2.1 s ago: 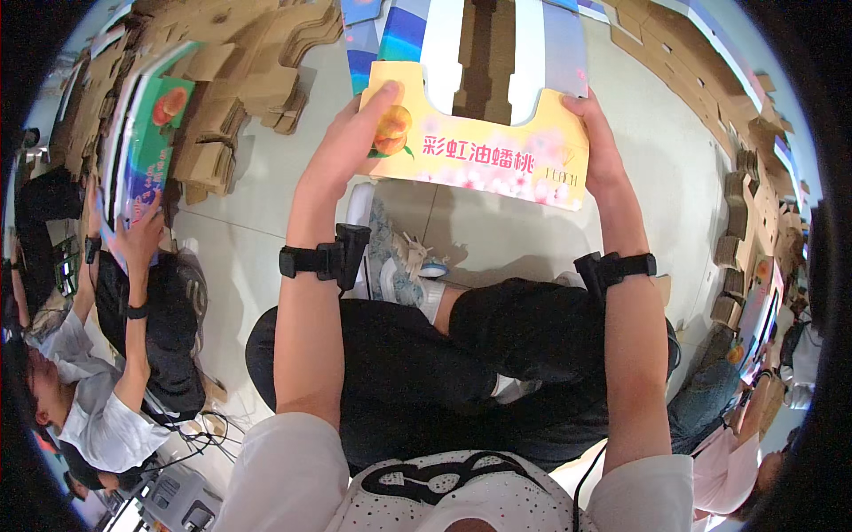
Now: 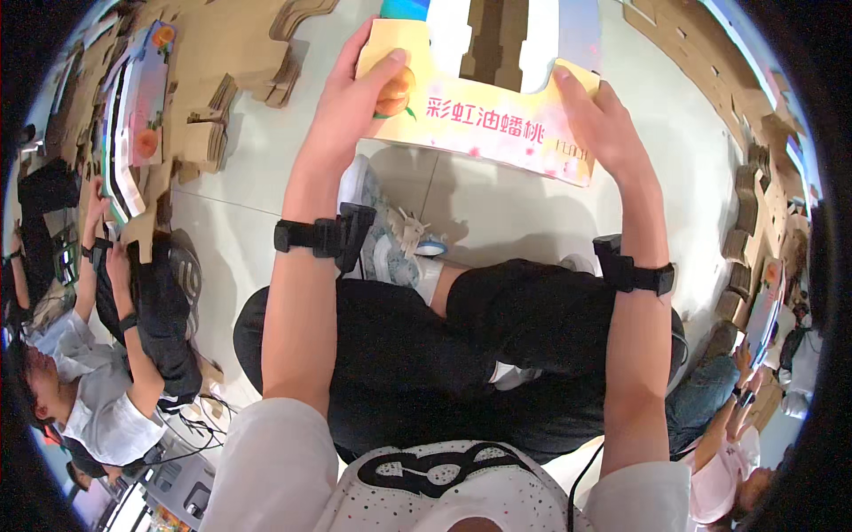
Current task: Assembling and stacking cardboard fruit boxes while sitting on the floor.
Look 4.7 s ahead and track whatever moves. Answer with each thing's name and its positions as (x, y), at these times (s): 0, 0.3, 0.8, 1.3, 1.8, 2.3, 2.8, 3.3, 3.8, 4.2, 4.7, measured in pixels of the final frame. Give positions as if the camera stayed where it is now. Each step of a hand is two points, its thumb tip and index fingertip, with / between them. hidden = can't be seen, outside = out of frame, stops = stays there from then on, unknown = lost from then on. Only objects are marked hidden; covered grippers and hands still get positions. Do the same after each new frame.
yellow and blue peach box: (487, 66) (490, 65) (498, 56) (495, 54) (495, 56) (492, 54) (492, 51) (515, 56) (489, 54) (481, 48) (488, 51)
left hand: (390, 47)/(381, 30) (408, 48)/(387, 23) (400, 37)/(376, 12) (410, 37)/(386, 11) (384, 33)/(381, 14) (379, 35)/(377, 16) (381, 33)/(377, 13) (409, 30)/(406, 13) (377, 33)/(374, 16) (363, 30)/(360, 9) (375, 28)/(368, 14)
right hand: (560, 70)/(584, 98) (560, 68)/(580, 92) (574, 56)/(593, 90) (563, 52)/(586, 78) (574, 50)/(591, 80) (569, 54)/(577, 59) (570, 50)/(586, 67) (592, 58)/(606, 88) (554, 77)/(587, 75) (562, 43)/(592, 74) (565, 49)/(588, 78)

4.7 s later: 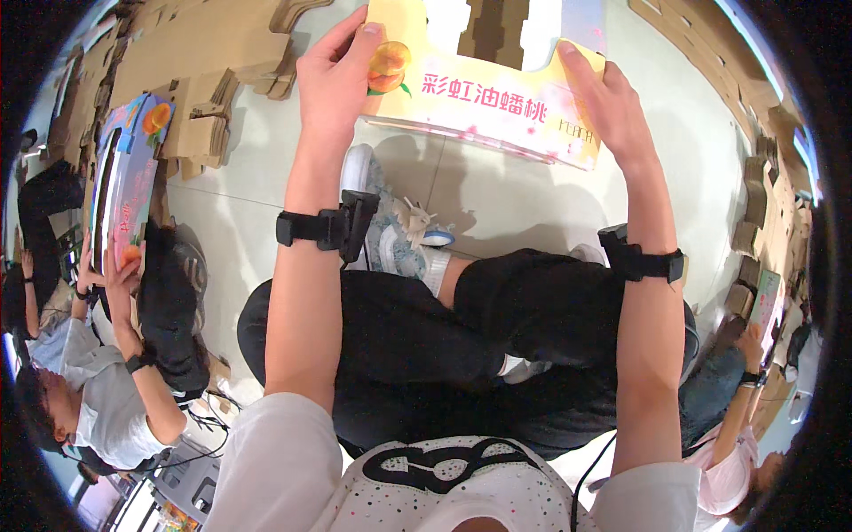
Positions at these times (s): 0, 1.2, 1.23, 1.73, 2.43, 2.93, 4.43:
yellow and blue peach box: (490, 51) (478, 64) (479, 64) (482, 71) (559, 45) (625, 158) (627, 140)
yellow and blue peach box: hidden hidden hidden hidden (454, 92) (464, 73) (461, 95)
left hand: (376, 27)/(369, 14) (373, 48)/(361, 30) (372, 48)/(355, 23) (384, 68)/(380, 43) (345, 50)/(356, 41) (420, 82)/(420, 84) (450, 136)/(455, 123)
right hand: (567, 50)/(589, 78) (548, 59)/(587, 37) (548, 58)/(584, 24) (506, 106)/(516, 61) (525, 90)/(573, 47) (546, 117)/(578, 96) (547, 124)/(607, 76)

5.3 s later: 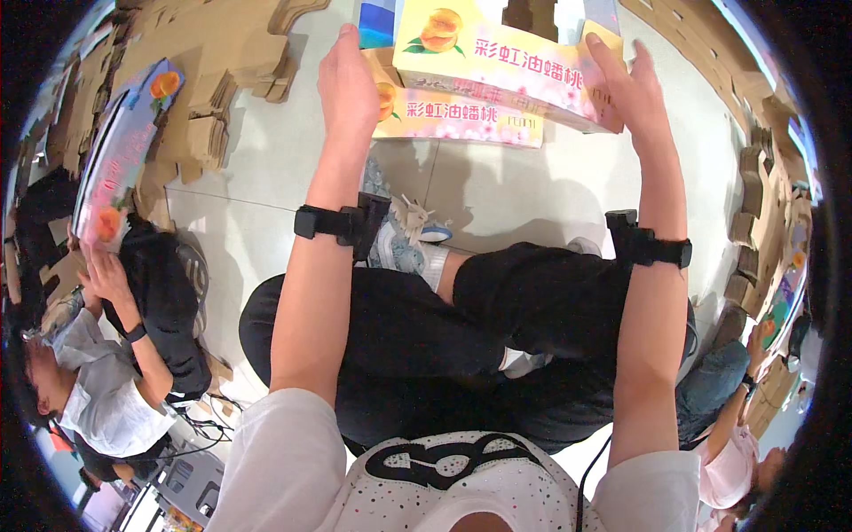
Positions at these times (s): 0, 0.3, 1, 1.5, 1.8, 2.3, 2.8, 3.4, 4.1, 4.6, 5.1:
yellow and blue peach box: (516, 37) (478, 24) (484, 43) (505, 52) (506, 54) (490, 58) (468, 48) (474, 48) (447, 43) (451, 45) (482, 26)
left hand: (350, 27)/(355, 34) (348, 26)/(368, 33) (384, 43)/(390, 56) (406, 46)/(404, 62) (399, 45)/(407, 59) (392, 43)/(405, 58) (360, 33)/(374, 50) (381, 41)/(386, 53) (333, 28)/(316, 36) (369, 40)/(341, 61) (324, 22)/(335, 35)
right hand: (583, 52)/(630, 37) (551, 52)/(563, 46) (552, 62)/(570, 56) (568, 67)/(604, 82) (578, 54)/(605, 69) (563, 51)/(563, 58) (549, 49)/(553, 42) (544, 55)/(552, 48) (510, 65)/(565, 10) (479, 104)/(513, 35) (501, 114)/(522, 54)

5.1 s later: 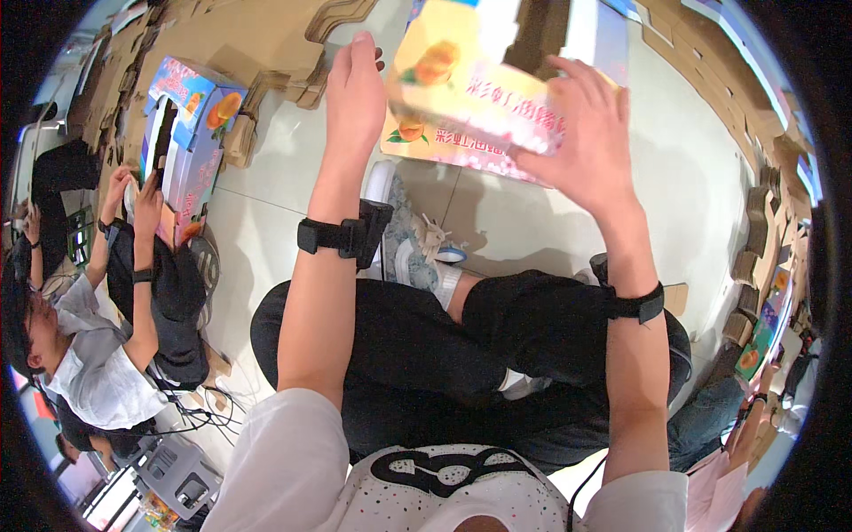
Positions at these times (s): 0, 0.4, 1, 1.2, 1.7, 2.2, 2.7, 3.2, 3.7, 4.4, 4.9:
yellow and blue peach box: (516, 56) (650, 123) (650, 153) (646, 150) (635, 174) (642, 161) (638, 110) (508, 55) (501, 58) (504, 72) (544, 80)
yellow and blue peach box: (459, 140) (482, 77) (490, 79) (490, 79) (481, 83) (484, 90) (486, 88) (462, 136) stops
left hand: (364, 33)/(372, 46) (385, 39)/(394, 60) (424, 77)/(418, 86) (435, 95)/(413, 77) (446, 113)/(432, 83) (453, 118)/(442, 111) (443, 104)/(435, 87) (357, 49)/(384, 52) (367, 44)/(396, 48) (387, 46)/(425, 55) (465, 72)/(470, 72)
right hand: (526, 144)/(552, 87) (612, 141)/(650, 136) (580, 154)/(606, 125) (592, 148)/(605, 134) (562, 149)/(607, 130) (562, 134)/(603, 107) (598, 108)/(646, 67) (551, 116)/(566, 44) (561, 88)/(592, 74) (567, 96)/(600, 86) (612, 87)/(611, 77)

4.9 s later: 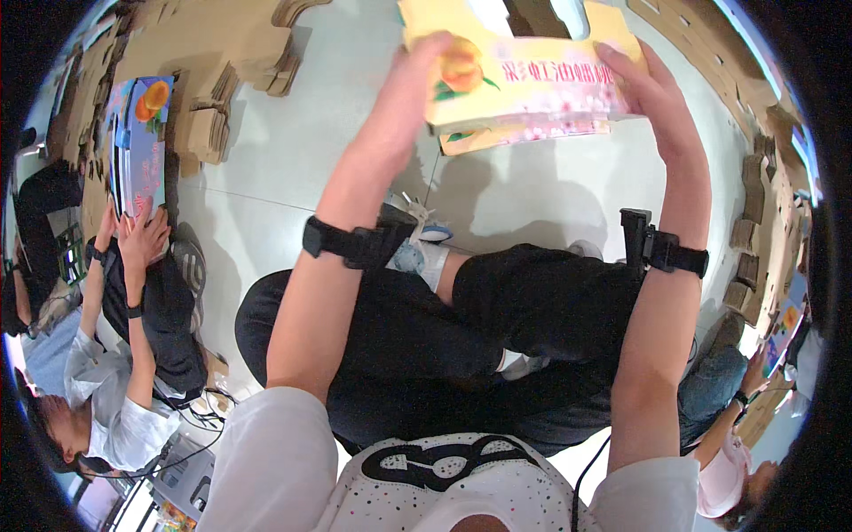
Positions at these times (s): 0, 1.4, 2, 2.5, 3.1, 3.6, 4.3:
yellow and blue peach box: (532, 47) (518, 53) (554, 22) outside outside (596, 6) (599, 36)
blue-ended peach box: hidden hidden (666, 4) (666, 4) outside outside outside
left hand: (446, 41)/(451, 42) (393, 31)/(389, 60) (386, 26)/(375, 49) (384, 27)/(377, 47) (396, 31)/(390, 47) (265, 9)/outside (214, 39)/(249, 19)
right hand: (607, 52)/(604, 43) (548, 73)/(559, 84) (547, 127)/(565, 112) (545, 64)/(571, 32) (694, 50)/(654, 36) (605, 123)/(601, 50) (668, 53)/(647, 53)

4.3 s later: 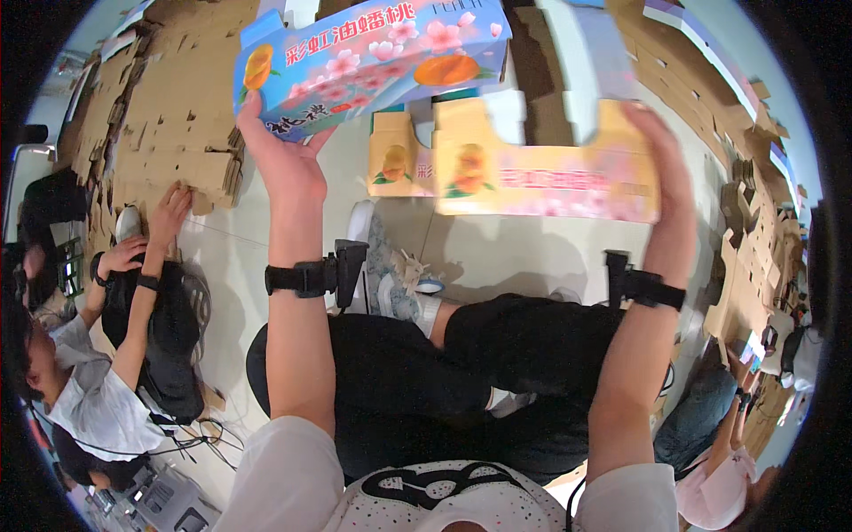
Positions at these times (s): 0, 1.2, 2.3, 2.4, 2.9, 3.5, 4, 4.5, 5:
yellow and blue peach box: (549, 113) (635, 166) (653, 181) stops
blue-ended peach box: (366, 47) (417, 57) (509, 94) (512, 98) (503, 105) (518, 77) (497, 74) (501, 76) (492, 73)
left hand: (248, 95)/(276, 79) (327, 85)/(343, 86) (391, 103)/(401, 100) (399, 104)/(407, 99) (340, 85)/(368, 82) (366, 86)/(373, 93) (392, 98)/(397, 105) (421, 100)/(415, 104) (416, 106)/(416, 110)
right hand: (629, 106)/(614, 108) (660, 213)/(665, 220) (583, 213)/(584, 169) (585, 207)/(587, 168) (610, 97)/(582, 111) (554, 166)/(548, 179) (588, 116)/(574, 135) (584, 117)/(591, 116) (606, 85)/(610, 85)

